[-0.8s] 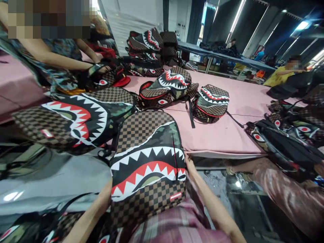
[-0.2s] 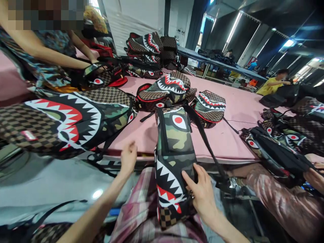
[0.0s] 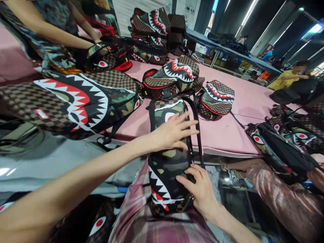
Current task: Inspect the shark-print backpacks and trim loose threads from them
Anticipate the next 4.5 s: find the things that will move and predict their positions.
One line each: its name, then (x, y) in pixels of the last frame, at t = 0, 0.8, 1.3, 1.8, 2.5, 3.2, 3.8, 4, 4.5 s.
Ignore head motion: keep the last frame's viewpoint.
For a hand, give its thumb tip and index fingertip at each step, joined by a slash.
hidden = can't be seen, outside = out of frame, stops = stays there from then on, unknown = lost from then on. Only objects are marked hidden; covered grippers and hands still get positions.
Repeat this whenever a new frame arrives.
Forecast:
checkered camo shark-print backpack: (171, 157) (171, 156) (177, 153) (182, 148) (184, 145) stops
small black thread snips: hidden (179, 173) (189, 183) (188, 210) (190, 191) hidden hidden hidden hidden
left hand: (182, 142)/(189, 132) (182, 148)/(196, 146) (174, 172)/(170, 185) (178, 183)/(172, 182) (181, 182)/(181, 180) (182, 180)/(182, 180) (181, 181)/(183, 179) (181, 181)/(182, 180) (182, 181)/(181, 182)
right hand: (193, 182)/(179, 175) (181, 175)/(176, 175) (183, 179)/(181, 183) (189, 190)/(183, 187) (189, 189)/(186, 180) (189, 181)/(188, 176) (195, 178)/(192, 173) (195, 182)/(191, 178) (190, 179)/(187, 178)

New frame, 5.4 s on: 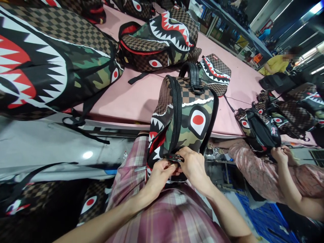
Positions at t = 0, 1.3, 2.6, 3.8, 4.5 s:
small black thread snips: (175, 159) (177, 157) (175, 165) (198, 164) (198, 165)
right hand: (181, 159)/(174, 158) (186, 158)/(178, 155) (182, 159)/(177, 160) (196, 165)/(194, 161) (193, 159)/(190, 160)

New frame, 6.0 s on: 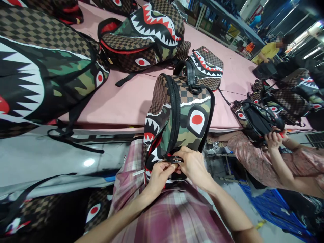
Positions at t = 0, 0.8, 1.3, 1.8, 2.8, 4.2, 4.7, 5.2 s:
checkered camo shark-print backpack: (179, 125) (179, 126) (178, 126) (178, 126) (177, 129) (208, 139) (205, 96) (201, 94)
small black thread snips: (173, 159) hidden hidden hidden (172, 164) hidden hidden (255, 44)
left hand: (177, 165)/(179, 169) (177, 166)/(177, 169) (178, 165)/(178, 168) (178, 165)/(177, 168) (176, 167)/(175, 170) (240, 116)/(211, 98) (211, 83)/(196, 76) (205, 85)/(193, 73)
right hand: (178, 162)/(172, 159) (188, 161)/(187, 161) (186, 159)/(186, 160) (187, 158)/(187, 160) (180, 158)/(176, 159) (202, 169)/(205, 160) (251, 122)/(251, 115) (250, 46)/(243, 47)

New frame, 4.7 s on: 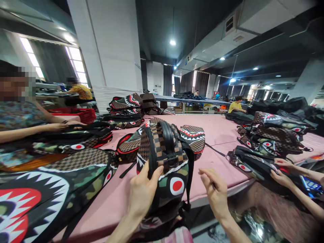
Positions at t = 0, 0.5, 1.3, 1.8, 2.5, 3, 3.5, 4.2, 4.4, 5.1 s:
checkered camo shark-print backpack: (163, 174) (162, 173) (147, 185) (149, 178) (144, 173) (140, 180) (145, 181) (148, 182) (145, 176) (150, 180)
small black thread snips: hidden (184, 137) (188, 140) (187, 145) (184, 134) (175, 131) (183, 129) (194, 127) (197, 127) (187, 147)
left hand: (161, 168)/(158, 163) (157, 170)/(155, 163) (114, 157)/(119, 153) (168, 160)/(165, 144) (165, 162)/(160, 149) (160, 178)/(163, 148) (168, 201)/(154, 181) (156, 184)/(155, 180) (157, 152)/(155, 154) (116, 153)/(116, 166)
right hand: (200, 181)/(196, 176) (182, 139)/(181, 139) (187, 139)/(186, 141) (185, 144)/(183, 147) (174, 134)/(172, 132) (161, 135)/(164, 141) (153, 135)/(160, 141) (154, 133)/(159, 140) (186, 128)/(184, 136) (176, 153)/(176, 149)

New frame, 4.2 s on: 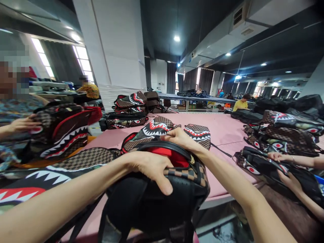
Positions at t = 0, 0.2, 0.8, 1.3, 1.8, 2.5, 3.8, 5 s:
checkered camo shark-print backpack: (158, 192) (154, 185) (161, 190) (161, 194) outside (159, 224) (166, 196) (163, 205)
small black thread snips: (206, 130) (209, 130) (198, 152) (201, 154) (207, 148) (184, 198) (196, 164) (199, 166)
left hand: (168, 197)/(166, 190) (167, 158)/(164, 159) (124, 161)/(124, 174) (166, 176)/(172, 169) (147, 153)/(163, 155) (148, 201)/(159, 207) (184, 154)/(181, 157) (136, 167)/(136, 171)
right hand: (163, 136)/(168, 143) (197, 131)/(195, 139) (187, 159)/(186, 153) (190, 161)/(190, 161) (193, 153)/(192, 154) (175, 198)/(182, 202) (193, 166)/(188, 171) (194, 168)/(187, 175)

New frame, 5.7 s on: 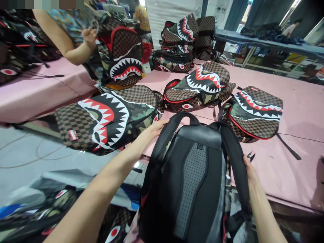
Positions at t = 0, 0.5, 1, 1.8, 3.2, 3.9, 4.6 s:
checkered camo shark-print backpack: (187, 182) (186, 187) (184, 192) (184, 176) (181, 188) (182, 191) (180, 185)
small black thread snips: (251, 157) (249, 159) (222, 148) (184, 133) hidden (176, 169) (172, 165)
left hand: (168, 121)/(173, 125) (170, 121)/(175, 126) (170, 121)/(174, 125) (176, 129)/(176, 132) (173, 142)/(173, 140) (165, 163)/(167, 165) (162, 163)/(166, 165)

